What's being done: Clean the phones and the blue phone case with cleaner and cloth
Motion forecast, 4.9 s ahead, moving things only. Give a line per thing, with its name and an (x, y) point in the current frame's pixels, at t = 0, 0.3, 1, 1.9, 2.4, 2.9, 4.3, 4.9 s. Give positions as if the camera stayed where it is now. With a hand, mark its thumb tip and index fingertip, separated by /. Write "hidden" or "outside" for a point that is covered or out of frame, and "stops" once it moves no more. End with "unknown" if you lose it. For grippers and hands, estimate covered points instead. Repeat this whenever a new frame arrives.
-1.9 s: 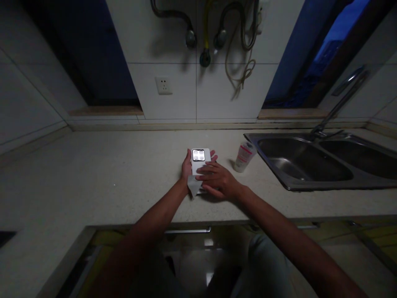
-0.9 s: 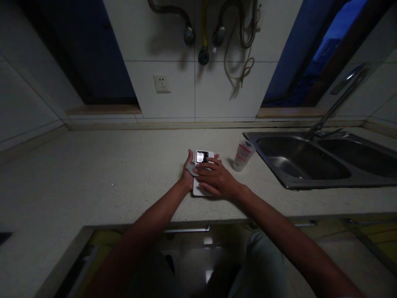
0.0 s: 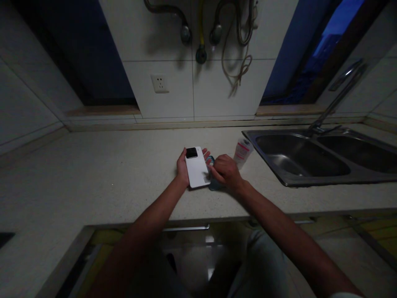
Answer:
blue phone case: (214, 172) (214, 172) (214, 172) (214, 172) (214, 172) (214, 172) (207, 171) (192, 174)
small grey cloth: (209, 168) (203, 175) (208, 168) (219, 157) (218, 164) hidden hidden (232, 170)
left hand: (186, 148)/(202, 148) (184, 149)/(199, 147) (179, 151)/(192, 148) (186, 148)/(193, 151) (190, 146)/(195, 152) (182, 148)/(190, 152) (198, 157)/(195, 154) (197, 156)/(190, 150)
right hand: (209, 168)/(214, 174) (203, 183)/(202, 184) (209, 170)/(208, 173) (221, 157)/(219, 158) (214, 164)/(215, 163) (227, 165)/(220, 160) (211, 166)/(209, 162) (202, 177)/(199, 166)

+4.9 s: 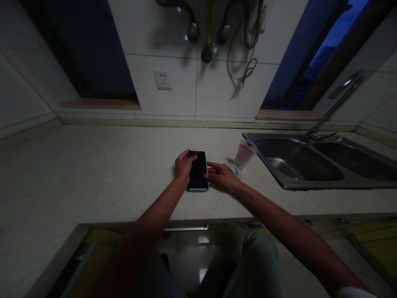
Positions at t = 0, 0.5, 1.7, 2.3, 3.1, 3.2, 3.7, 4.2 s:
white smartphone: (197, 171) (197, 169) (197, 163) (201, 162) (204, 159) (204, 159) (201, 163) (200, 165)
blue phone case: (199, 173) (198, 170) (198, 164) (201, 163) (204, 160) (204, 160) (202, 164) (201, 166)
left hand: (199, 156)/(192, 149) (186, 151)/(191, 155) (183, 145)/(188, 151) (203, 157)/(197, 149) (207, 164)/(203, 155) (206, 164)/(203, 156) (203, 157)/(195, 158) (210, 162)/(196, 157)

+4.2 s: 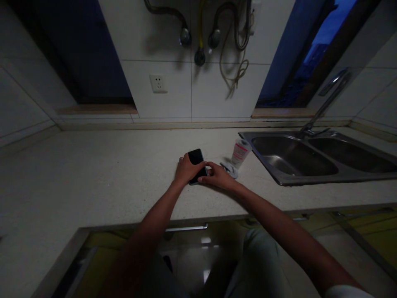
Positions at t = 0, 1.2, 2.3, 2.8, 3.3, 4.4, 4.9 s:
white smartphone: (197, 166) (195, 169) (194, 169) (194, 169) (195, 168) (190, 160) (192, 160)
blue phone case: (197, 166) (195, 170) (194, 170) (194, 170) (196, 169) (192, 161) (194, 160)
left hand: (206, 162)/(193, 158) (194, 160)/(188, 157) (185, 160)/(185, 166) (185, 160)/(185, 166) (205, 167)/(188, 157) (197, 158)/(184, 152) unknown
right hand: (198, 180)/(201, 168) (198, 176)/(202, 173) (207, 174)/(210, 175) (206, 175)/(209, 176) (206, 174)/(208, 175) (206, 176)/(209, 176) (203, 168)/(202, 174)

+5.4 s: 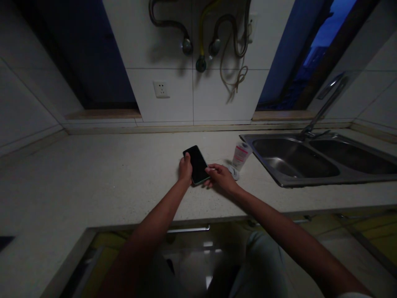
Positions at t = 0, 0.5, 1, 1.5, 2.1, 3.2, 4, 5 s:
blue phone case: (197, 166) (197, 167) (196, 167) (205, 160) (204, 159) (202, 161) (200, 161) (209, 160)
right hand: (205, 169)/(203, 169) (207, 170)/(203, 176) (206, 170)/(201, 171) (209, 167)/(207, 167) (208, 174)/(206, 168) (207, 182)/(199, 163) (206, 179)/(200, 167) (216, 164)/(214, 158)

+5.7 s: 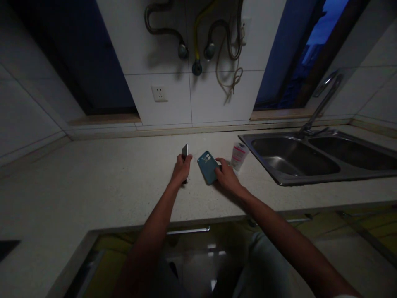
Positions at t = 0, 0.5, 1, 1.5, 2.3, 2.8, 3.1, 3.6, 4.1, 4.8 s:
white smartphone: (190, 170) (184, 170) (182, 171) stops
cleaner bottle with pink label: (239, 156) (239, 156) (239, 156) (239, 156) (239, 156) (239, 156) (239, 151) (212, 158) (214, 159) (218, 156)
right hand: (216, 167)/(215, 160) (212, 176)/(212, 169) (212, 178)/(211, 171) (210, 178)/(209, 172) (230, 162)/(227, 157) (233, 155)/(240, 151) (233, 153)/(239, 157) (212, 159)/(210, 154) (215, 157)/(214, 157) (225, 149)/(223, 150)

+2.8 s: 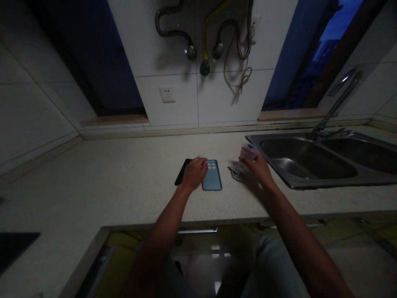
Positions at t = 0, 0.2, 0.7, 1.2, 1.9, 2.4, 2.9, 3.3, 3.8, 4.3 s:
small grey cloth: (237, 174) (237, 174) (237, 174) (237, 174) (237, 174) (237, 174) (239, 170) (219, 161) (216, 164) (219, 163)
cleaner bottle with pink label: (247, 156) (248, 152) (220, 158) (222, 160) (226, 156) (246, 145) (249, 144) (262, 141) (239, 152) (243, 150)
left hand: (206, 163)/(208, 162) (214, 169)/(218, 167) (211, 159)/(209, 159) (209, 160)/(211, 165) (214, 161)/(217, 158) (223, 170)/(224, 166) (240, 172)/(239, 175) (210, 154)/(217, 153) (212, 155)/(216, 154) (216, 156)/(218, 156)
right hand: (242, 156)/(248, 152) (241, 154)/(247, 158) (220, 159)/(218, 154) (224, 158)/(222, 157) (234, 149)/(231, 150) (256, 141)/(249, 141) (258, 140)/(252, 140) (267, 136)/(262, 138) (232, 154)/(235, 151) (236, 150)/(236, 149)

